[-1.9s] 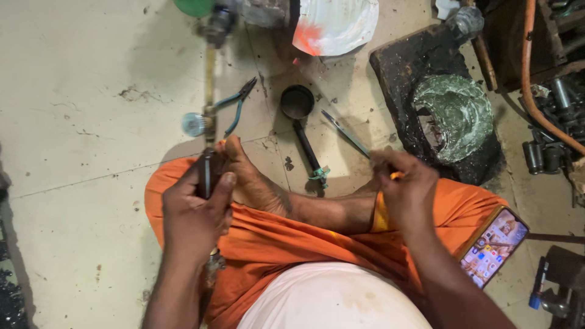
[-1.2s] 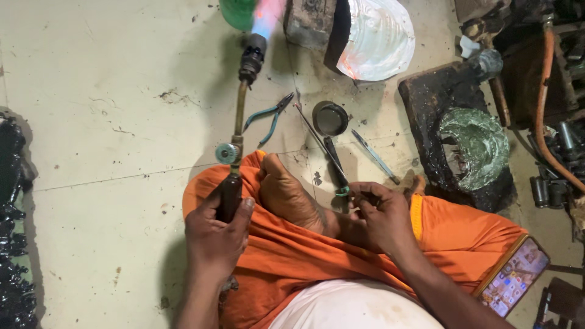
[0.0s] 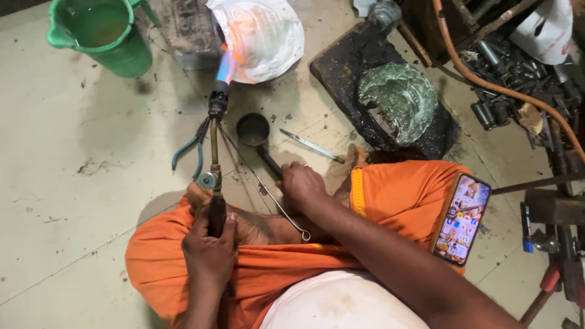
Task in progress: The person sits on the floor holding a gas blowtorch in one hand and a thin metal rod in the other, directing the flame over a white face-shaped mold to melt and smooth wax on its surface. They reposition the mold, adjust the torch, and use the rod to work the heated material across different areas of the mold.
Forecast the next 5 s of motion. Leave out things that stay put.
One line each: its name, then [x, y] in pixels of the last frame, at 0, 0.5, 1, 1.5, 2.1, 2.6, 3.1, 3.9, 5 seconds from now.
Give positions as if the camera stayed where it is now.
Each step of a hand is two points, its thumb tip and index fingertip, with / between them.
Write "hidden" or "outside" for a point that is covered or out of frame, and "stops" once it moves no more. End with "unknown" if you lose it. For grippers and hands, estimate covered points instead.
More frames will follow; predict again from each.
brass gas blowtorch: [216, 164] [202, 169] [157, 181] [158, 174] [201, 158] [193, 159] [180, 163] [182, 160] [232, 147]
blue-handled pliers: [196, 143] [196, 143] [196, 143] [184, 152] [304, 112] [293, 99] [311, 73] [310, 1] [286, 141]
white face-shaped mold: [261, 37] [261, 37] [261, 37] [261, 37] [261, 37] [261, 37] [266, 25] [260, 40] [225, 56]
left hand: [232, 217]/[227, 210] [223, 225]/[213, 215] [201, 233]/[190, 215] [199, 226]/[189, 208] [228, 215]/[220, 199] [222, 211]/[220, 208] [211, 216]/[211, 215] [212, 208]/[212, 211] [233, 194]/[229, 183]
right hand: [284, 180]/[290, 176] [236, 179]/[241, 178] [176, 183]/[178, 156] [188, 179]/[197, 151] [307, 108]/[310, 113] [294, 102]/[299, 108] [306, 77]/[319, 82] [317, 11]/outside [300, 149]/[303, 145]

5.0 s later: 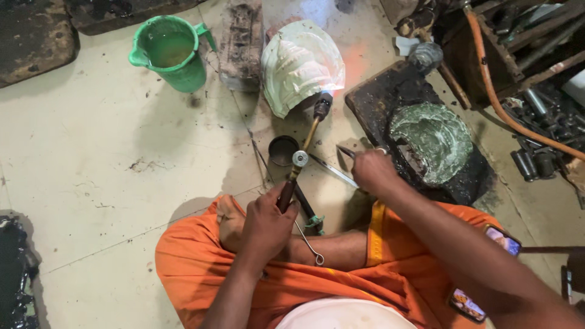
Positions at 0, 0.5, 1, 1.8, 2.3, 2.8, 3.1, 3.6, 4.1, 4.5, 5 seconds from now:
brass gas blowtorch: [302, 154] [271, 166] [280, 172] [265, 161] [258, 159] [266, 161] [265, 160] [264, 154] [260, 154] [269, 156] [254, 154]
blue-handled pliers: [355, 155] [297, 158] [309, 157] stops
long steel tweezers: [340, 174] [340, 174] [340, 174] [303, 156] [299, 154] [371, 93] [369, 86] [362, 89] [353, 88] [352, 90] [294, 156]
left hand: [295, 202]/[291, 190] [264, 211]/[261, 194] [274, 221]/[268, 201] [267, 216]/[261, 198] [264, 213]/[260, 195] [268, 216]/[264, 196] [266, 215]/[262, 195] [268, 209]/[254, 191] [266, 205]/[254, 187] [268, 208]/[260, 192] [263, 206]/[252, 191]
right hand: [359, 167]/[362, 164] [328, 168]/[331, 162] [341, 167]/[342, 164] [305, 163]/[302, 161] [301, 159]/[301, 153] [378, 103]/[372, 96] [378, 93]/[371, 89] [369, 97]/[365, 92] [361, 92]/[354, 86] [359, 96]/[354, 89] [300, 156]/[295, 156]

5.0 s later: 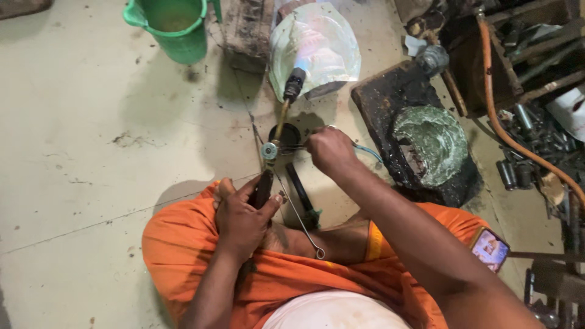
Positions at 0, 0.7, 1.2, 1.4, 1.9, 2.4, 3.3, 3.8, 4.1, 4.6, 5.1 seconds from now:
long steel tweezers: [302, 147] [307, 138] [291, 137] [301, 132] [293, 140] [293, 136] [303, 138] [298, 136] [301, 137] [292, 141] [304, 138]
right hand: [313, 148]/[307, 148] [322, 141]/[315, 136] [301, 132]/[303, 142] [314, 128]/[312, 133] [304, 135]/[298, 141] [309, 136]/[312, 146] [314, 141]/[308, 141] [305, 139]/[299, 136] [311, 141]/[305, 139] [303, 140]/[296, 144] [312, 141]/[307, 140]

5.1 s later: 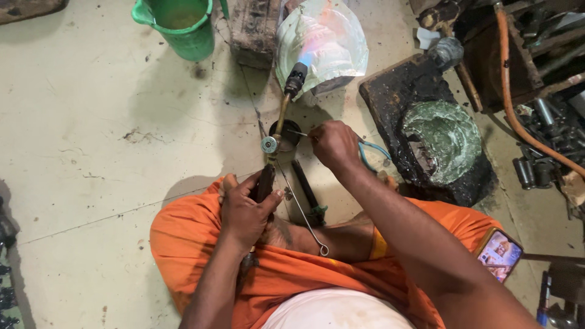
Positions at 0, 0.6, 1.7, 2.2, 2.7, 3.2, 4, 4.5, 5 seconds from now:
brass gas blowtorch: [276, 137] [280, 137] [278, 136] [283, 137] [284, 137] [292, 142] [301, 150] stops
long steel tweezers: [306, 135] [305, 137] [356, 108] [385, 70] [385, 71] [389, 66] [343, 163] [349, 173] [349, 173]
left hand: [282, 193]/[277, 175] [285, 191]/[281, 186] [284, 191]/[278, 180] [286, 194]/[283, 180] [286, 195]/[282, 180] [288, 199]/[281, 180] [292, 205]/[287, 184] stops
right hand: [314, 137]/[309, 136] [317, 137]/[318, 142] [356, 120]/[351, 115] [399, 78]/[393, 72] [395, 74]/[402, 68] [401, 71]/[397, 69] [349, 171]/[348, 168] [313, 177]/[308, 174] [312, 190]/[305, 185]

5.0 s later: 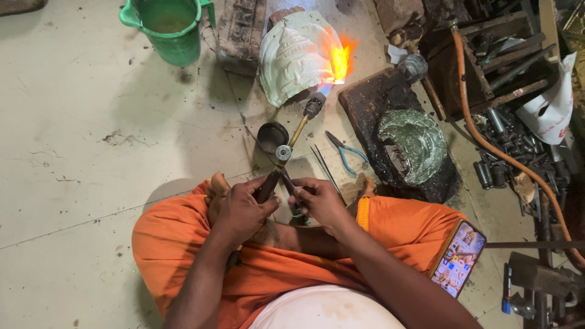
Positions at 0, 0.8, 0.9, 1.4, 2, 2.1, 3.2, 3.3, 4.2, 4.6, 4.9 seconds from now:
thin metal rod with looped end: [275, 185] [418, 120] [413, 115] [402, 113] [397, 115] [397, 115] [394, 118] [394, 118] [395, 115] stops
right hand: [296, 189]/[289, 184] [459, 168]/[453, 155] [451, 150]/[443, 136] [431, 135]/[421, 126] [424, 137]/[414, 126] [423, 137]/[415, 126] [420, 140]/[413, 129] [419, 141]/[413, 130] [423, 139]/[414, 127] stops

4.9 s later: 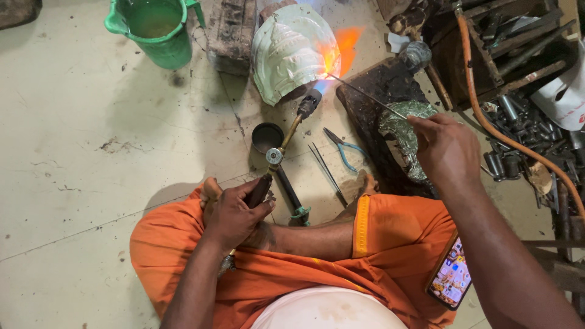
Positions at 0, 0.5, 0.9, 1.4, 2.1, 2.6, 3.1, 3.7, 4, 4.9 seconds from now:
brass gas blowtorch: [279, 150] [280, 151] [280, 150] [279, 150] [280, 149] [280, 149] [280, 150] [277, 148] [264, 144] [277, 149]
thin metal rod with looped end: [388, 108] [388, 110] [388, 110] [390, 107] [400, 107] [393, 106] [393, 106] [393, 106] [391, 106] [396, 100]
right hand: [418, 132]/[409, 120] [419, 132]/[408, 121] [420, 133]/[410, 122] [421, 131]/[412, 120] [440, 134]/[437, 125] [432, 131]/[426, 123] [431, 130]/[425, 121] [430, 129]/[424, 120] [430, 132]/[422, 121] [431, 120]/[427, 113]

